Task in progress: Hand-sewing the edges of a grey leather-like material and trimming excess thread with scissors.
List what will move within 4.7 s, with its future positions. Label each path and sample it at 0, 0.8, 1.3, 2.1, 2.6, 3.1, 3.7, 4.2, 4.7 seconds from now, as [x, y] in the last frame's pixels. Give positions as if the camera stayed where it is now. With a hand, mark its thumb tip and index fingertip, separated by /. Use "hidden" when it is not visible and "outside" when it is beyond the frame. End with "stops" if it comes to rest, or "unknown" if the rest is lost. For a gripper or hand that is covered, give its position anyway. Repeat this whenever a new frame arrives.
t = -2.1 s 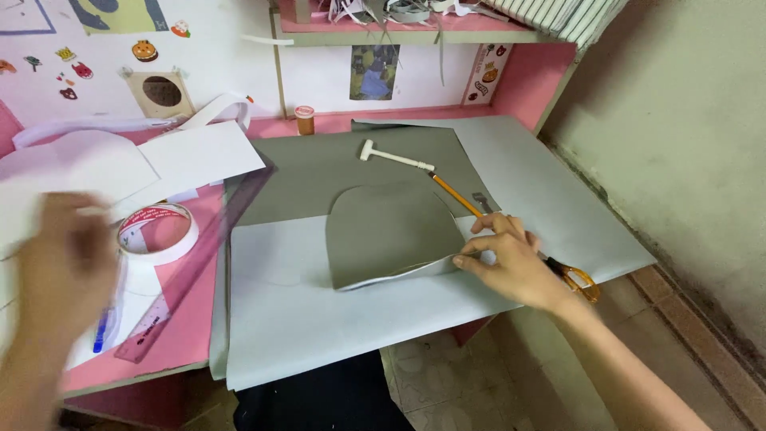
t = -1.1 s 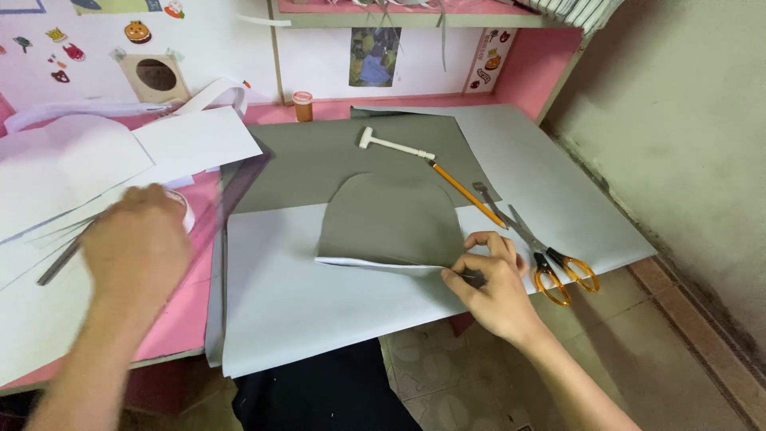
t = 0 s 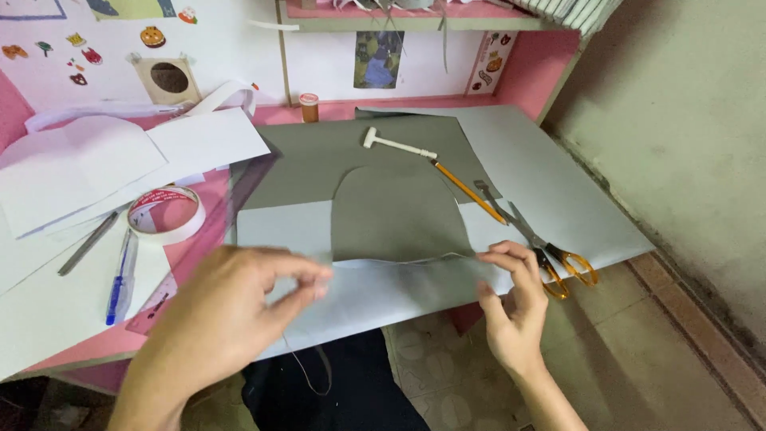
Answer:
sewing needle with thread: [401, 260] [442, 293] [563, 250] [509, 225] [463, 229] [448, 247] stops
left hand: [325, 298]/[334, 284] [451, 316]/[463, 320] outside [484, 387]/[484, 365] [441, 265]/[450, 248] [433, 274]/[438, 264] [430, 271]/[437, 263] [439, 264]/[434, 262] [430, 254]/[435, 260]
right hand: [482, 284]/[476, 263] [465, 282]/[450, 286] [579, 246]/[575, 249] [526, 224]/[512, 213] [475, 225]/[482, 201] [456, 243]/[458, 241] [447, 248]/[448, 246] [452, 239]/[445, 238] [455, 235]/[447, 238]

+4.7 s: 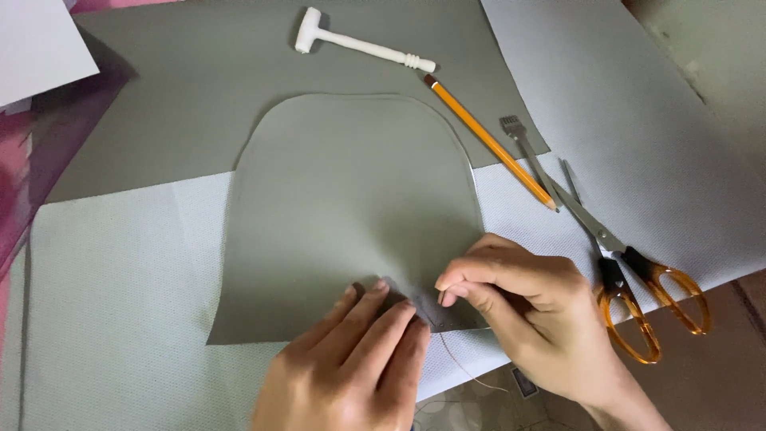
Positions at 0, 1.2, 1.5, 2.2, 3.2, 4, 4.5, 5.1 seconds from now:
sewing needle with thread: [436, 305] [444, 304] [438, 304] [448, 306] [544, 231] [425, 346] [431, 346] [430, 342]
right hand: [460, 279]/[442, 285] [467, 281]/[458, 303] [464, 281]/[447, 297] [487, 295]/[454, 282] [564, 237]/[537, 240] [430, 374]/[444, 389] [436, 367]/[449, 380] [435, 364]/[443, 377]

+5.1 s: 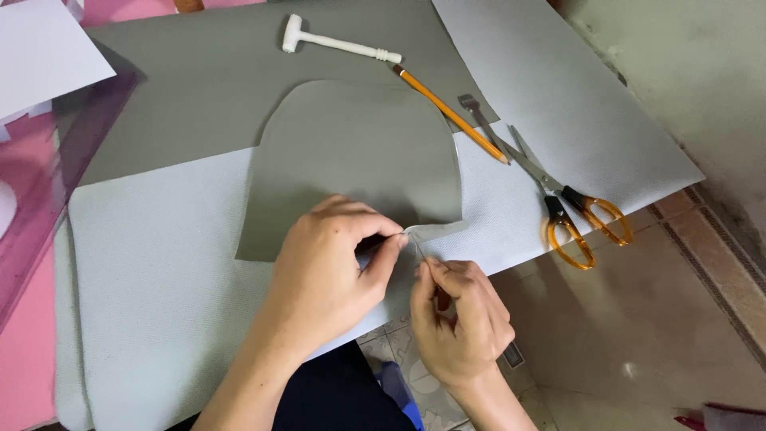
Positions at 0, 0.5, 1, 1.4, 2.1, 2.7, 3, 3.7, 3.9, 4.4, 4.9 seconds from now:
grey arch-shaped leather piece: [354, 165] [348, 166] [328, 177] [317, 172] [318, 180] [313, 178] [311, 179] [319, 188] [320, 189] [321, 185] [326, 183]
sewing needle with thread: [419, 248] [415, 241] [409, 244] [402, 241] [406, 250] [399, 231] [399, 232] [412, 265] [411, 260] [406, 246] [413, 246]
left hand: [398, 236]/[400, 244] [396, 235]/[395, 227] [368, 259]/[391, 248] [371, 248]/[386, 247] [359, 251]/[387, 256] [358, 280]/[378, 270] [358, 279]/[385, 263] [396, 265]/[402, 265] [396, 252]/[403, 258] [397, 239]/[402, 250] [392, 243]/[409, 252]
right hand: [424, 264]/[431, 271] [422, 262]/[421, 261] [415, 256]/[402, 260] [409, 259]/[400, 258] [415, 244]/[411, 242] [408, 260]/[401, 244] [410, 246]/[396, 240] [432, 303]/[421, 269] [427, 302]/[416, 265] [416, 314]/[409, 262] [404, 337]/[414, 269]

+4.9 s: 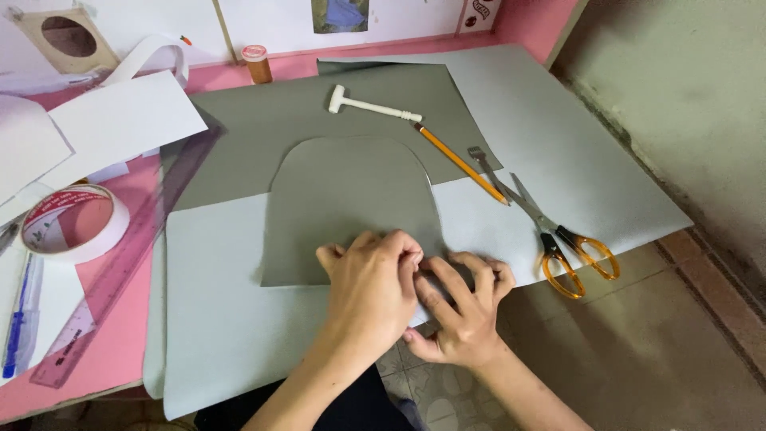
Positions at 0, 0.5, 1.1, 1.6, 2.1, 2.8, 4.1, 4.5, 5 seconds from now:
orange-handled scissors: [552, 230] [552, 230] [552, 230] [552, 230] [552, 230] [552, 230] [499, 280] [501, 283] [495, 309]
sewing needle with thread: [418, 263] [418, 270] [412, 274] hidden hidden [412, 275] [402, 275] stops
left hand: [402, 260]/[415, 268] [405, 265]/[414, 270] [403, 271]/[405, 280] [408, 275]/[417, 275] [404, 270]/[406, 291] [404, 267]/[405, 267] [398, 261]/[405, 264] [396, 258]/[403, 264] [387, 271]/[389, 229]
right hand: [406, 331]/[418, 281] [410, 335]/[422, 278] [408, 331]/[416, 280] [419, 327]/[423, 285] [417, 329]/[420, 285] [426, 320]/[429, 283] [535, 300]/[495, 276] [538, 302]/[498, 279] [521, 334]/[487, 307]

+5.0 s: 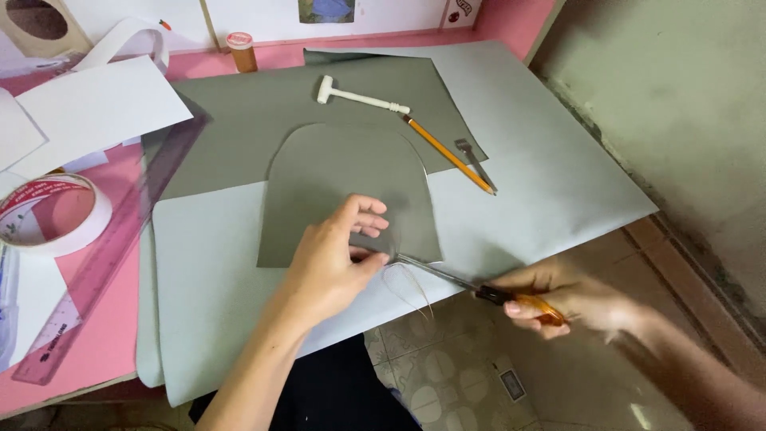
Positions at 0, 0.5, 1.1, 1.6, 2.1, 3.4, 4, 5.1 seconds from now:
grey arch-shaped leather piece: [348, 194] [349, 192] [345, 193] [362, 195] [357, 199] [332, 200] [343, 203] [316, 223]
orange-handled scissors: [482, 292] [480, 289] [464, 315] [574, 215] [536, 199] [542, 215] stops
sewing needle with thread: [402, 266] [402, 266] [402, 266] [413, 277] [365, 227] [392, 283] [398, 297] hidden
left hand: [382, 257]/[383, 216] [382, 258]/[380, 221] [381, 256]/[382, 229] [397, 262]/[402, 265] [367, 221]/[375, 231] [394, 260]/[384, 261] [318, 224]/[320, 194] [133, 189]/[136, 183]
right hand: [508, 314]/[475, 290] [511, 318]/[474, 278] [490, 337]/[455, 320] [566, 255]/[572, 231] [540, 210]/[555, 220] [423, 268]/[413, 265] [436, 254]/[416, 264] [435, 257]/[414, 267]

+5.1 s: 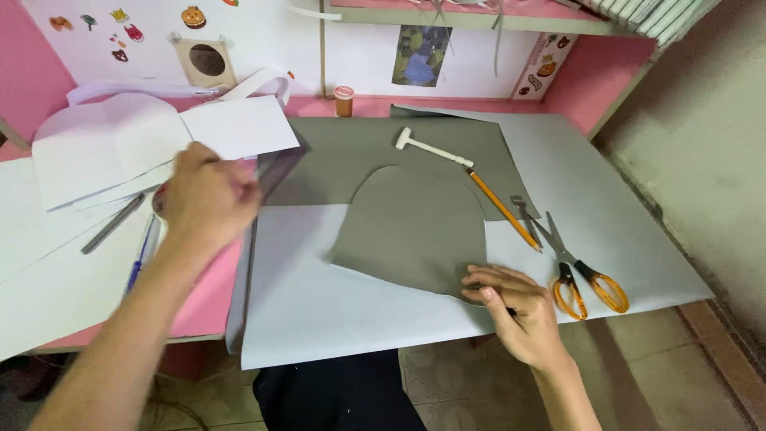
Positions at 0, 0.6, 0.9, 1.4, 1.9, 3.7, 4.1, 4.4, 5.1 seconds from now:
sewing needle with thread: hidden [472, 252] [469, 197] [496, 253] [498, 295] [504, 226] [522, 235] [466, 265] [467, 272]
left hand: [258, 193]/[259, 190] [413, 225]/[432, 176] [500, 298]/[521, 222] [521, 348]/[542, 296] [505, 384]/[544, 344] outside [460, 309]/[477, 298] [459, 313]/[473, 297] [476, 290]/[461, 285]
right hand: [484, 288]/[463, 295] [495, 259]/[477, 266] [524, 241]/[507, 235] [507, 271]/[485, 268] [527, 293]/[524, 303] [522, 219]/[532, 210] [555, 226]/[540, 218] [478, 271]/[465, 260] [476, 271]/[465, 265]

